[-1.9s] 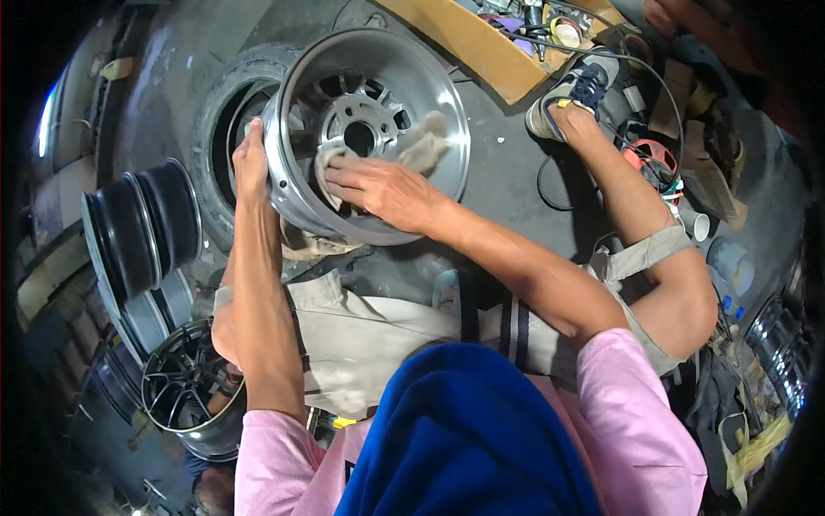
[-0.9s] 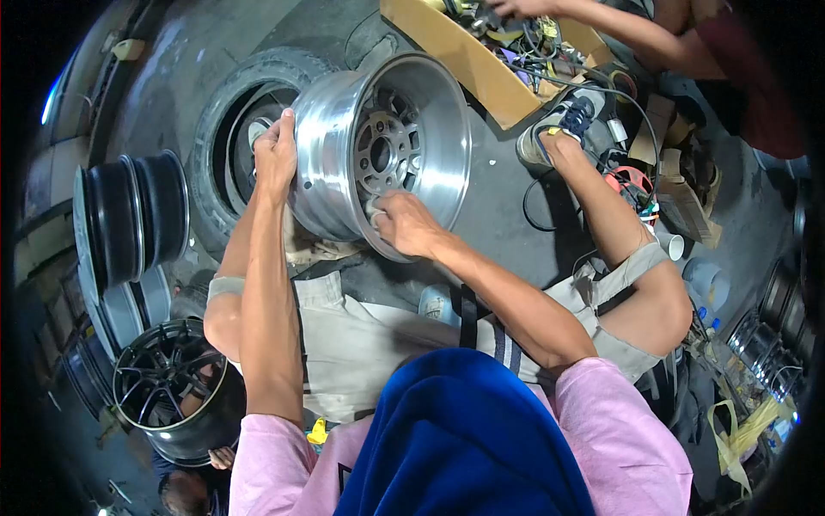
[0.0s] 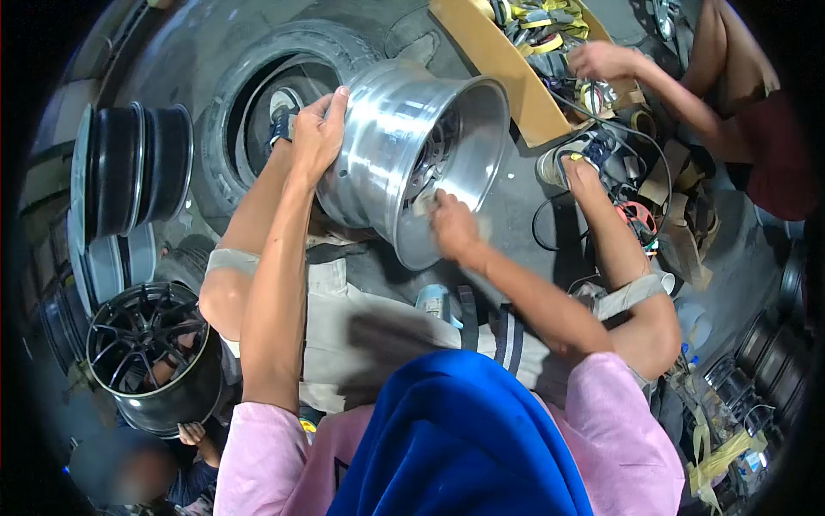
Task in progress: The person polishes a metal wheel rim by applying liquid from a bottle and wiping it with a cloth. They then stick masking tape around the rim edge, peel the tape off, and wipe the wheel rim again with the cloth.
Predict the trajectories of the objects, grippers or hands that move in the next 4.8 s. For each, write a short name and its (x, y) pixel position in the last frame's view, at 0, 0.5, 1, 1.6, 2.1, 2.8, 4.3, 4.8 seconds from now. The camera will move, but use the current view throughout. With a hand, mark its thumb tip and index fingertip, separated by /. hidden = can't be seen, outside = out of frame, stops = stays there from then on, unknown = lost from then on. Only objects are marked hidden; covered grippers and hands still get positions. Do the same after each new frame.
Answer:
silver alloy wheel rim: (410, 157) (412, 161) (411, 160) (430, 160) (487, 204) (466, 216) (408, 162) (408, 162)
beige polishing cloth: (436, 213) (472, 155) (436, 192) (439, 269) (635, 286) (603, 257) (474, 263) (474, 263)
left hand: (343, 91)/(344, 98) (348, 93)/(348, 100) (343, 93)/(341, 100) (384, 85)/(376, 97) (537, 160)/(504, 147) (440, 195)/(399, 156) (127, 286)/(150, 289) (242, 331)/(245, 340)
right hand: (433, 219)/(433, 206) (478, 164)/(470, 156) (434, 165)/(431, 159) (424, 254)/(413, 254) (677, 267)/(662, 250) (632, 241)/(616, 221) (467, 253)/(468, 236) (344, 193)/(354, 183)

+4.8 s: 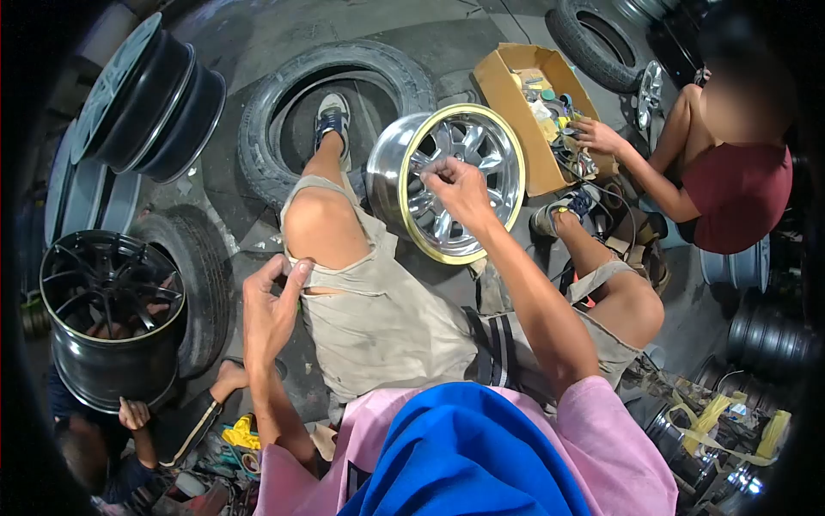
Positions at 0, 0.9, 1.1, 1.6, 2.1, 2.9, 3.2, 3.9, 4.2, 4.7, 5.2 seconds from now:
left hand: (306, 263)/(294, 281) (336, 170)/(309, 176) (367, 103)/(339, 114) (430, 120)/(405, 122) (421, 143)/(403, 132) (411, 152)/(402, 142) (412, 151)/(403, 140) (382, 112)/(364, 114) (380, 116)/(366, 115) (385, 116)/(369, 116) (452, 119)/(438, 106)
right hand: (425, 179)/(428, 176) (523, 204)/(521, 201) (529, 247)/(530, 243) (474, 228)/(474, 225) (429, 189)/(433, 188) (442, 234)/(442, 231) (439, 229)/(441, 226) (422, 157)/(421, 146) (419, 156)/(418, 144) (441, 156)/(445, 153) (488, 116)/(493, 103)

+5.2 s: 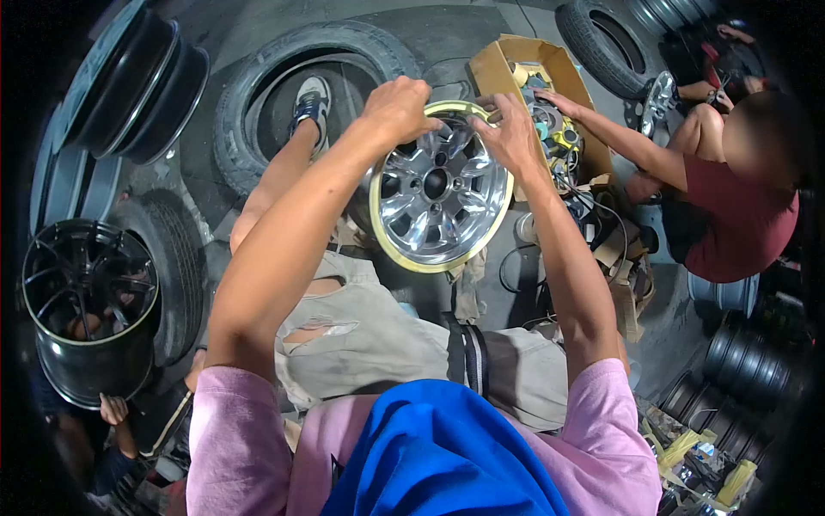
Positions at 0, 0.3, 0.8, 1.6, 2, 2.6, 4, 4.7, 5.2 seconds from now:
yellow masking tape strip: (442, 186) (442, 186) (442, 186) (440, 184) (440, 183) (441, 184) (445, 179) (497, 279) (466, 176)
left hand: (435, 119)/(421, 103) (451, 112)/(442, 97) (450, 91)/(434, 93) (445, 88)/(423, 87) (434, 99)/(424, 94) (427, 106)/(424, 95) (472, 117)/(465, 105) (707, 96)/(655, 155) (432, 24)/(445, 51)
right hand: (477, 117)/(484, 103) (478, 126)/(484, 114) (465, 119)/(471, 110) (447, 117)/(463, 103) (460, 116)/(466, 107) (462, 116)/(468, 102) (508, 140)/(498, 160) (653, 140)/(620, 113) (482, 176)/(486, 145)

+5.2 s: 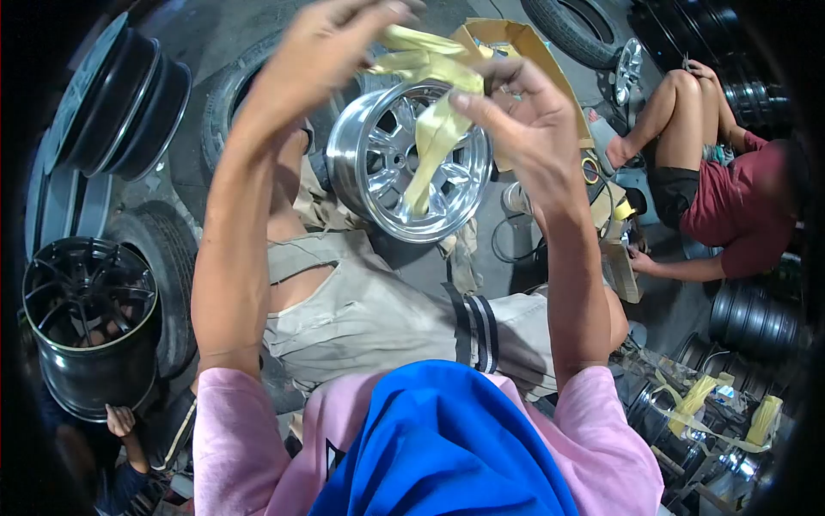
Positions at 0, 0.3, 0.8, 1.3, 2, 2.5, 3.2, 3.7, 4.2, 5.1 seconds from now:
beige polishing cloth: (460, 255) (460, 255) (460, 255) (460, 255) (460, 255) (460, 255) (485, 227) (508, 178) (514, 189) (479, 134)
yellow masking tape strip: (436, 103) (458, 62) (465, 54) (465, 50) (283, 104) (251, 122) (262, 123) (274, 124) stops
left hand: outside/(408, 16) (465, 22)/(476, 54) (452, 11)/(481, 15) (455, 22)/(469, 46) (259, 20)/(278, 10) (249, 119)/(244, 122) (288, 81)/(283, 79) (484, 167)/(489, 157) (516, 153)/(507, 147) (436, 35)/(443, 64)
right hand: (450, 104)/(451, 84) (469, 78)/(484, 55) (472, 63)/(487, 57) (465, 91)/(459, 72) (486, 228)/(487, 222) (470, 216)/(473, 200) (500, 218)/(499, 223) (546, 175)/(543, 169) (541, 161)/(533, 158) (518, 155)/(512, 151)

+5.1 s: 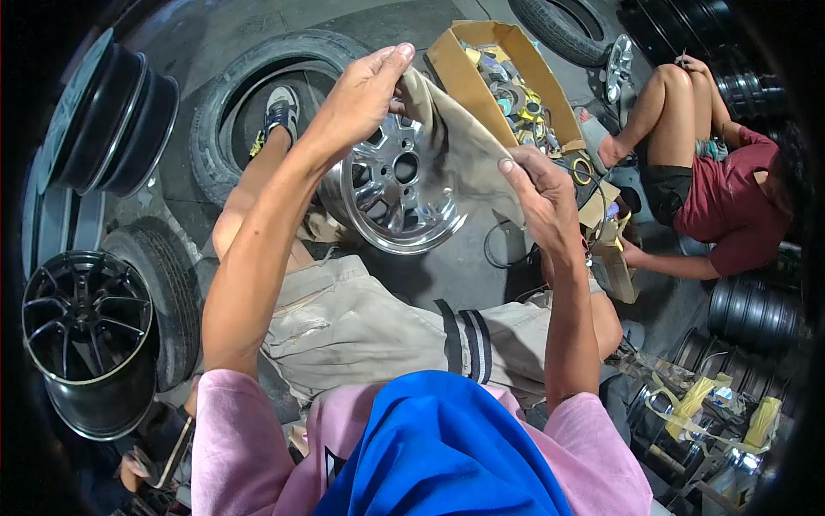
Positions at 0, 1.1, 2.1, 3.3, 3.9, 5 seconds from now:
beige polishing cloth: (462, 150) (490, 211) (476, 242) (501, 276) (487, 286) (471, 275)
left hand: (412, 47)/(422, 76) (383, 99)/(365, 108) (232, 289)/(224, 279) (407, 309)/(405, 280) (404, 311)/(402, 281) (405, 296)/(413, 267)
right hand: (504, 168)/(498, 164) (570, 231)/(557, 194) (469, 262)/(474, 225) (492, 266)/(499, 276) (479, 279)/(482, 287) (465, 268)/(460, 278)

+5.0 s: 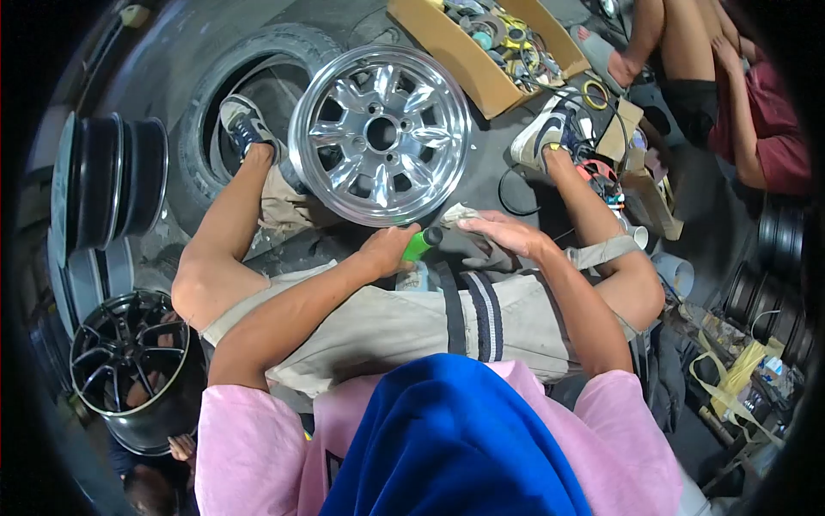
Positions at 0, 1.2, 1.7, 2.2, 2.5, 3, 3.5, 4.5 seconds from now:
beige polishing cloth: (472, 235) (455, 214) (374, 69) (367, 71) (483, 177) (316, 143) (317, 147) (307, 126)
green bottle with black cap: (415, 246) (185, 148) (174, 155) (179, 153) (171, 159) (170, 166) (168, 169) (165, 173)
left hand: (411, 267)/(413, 235) (202, 162)/(190, 136) (194, 166)/(180, 148) (198, 165)/(184, 145) (191, 174)/(176, 153) (191, 178)/(176, 156) (187, 183)/(177, 169) (183, 187)/(176, 173)
right hand: (462, 229)/(461, 241) (441, 219)/(451, 204) (360, 91)/(373, 76) (367, 102)/(366, 85) (479, 195)/(477, 173) (329, 161)/(319, 150) (337, 155)/(303, 159) (324, 143)/(308, 137)

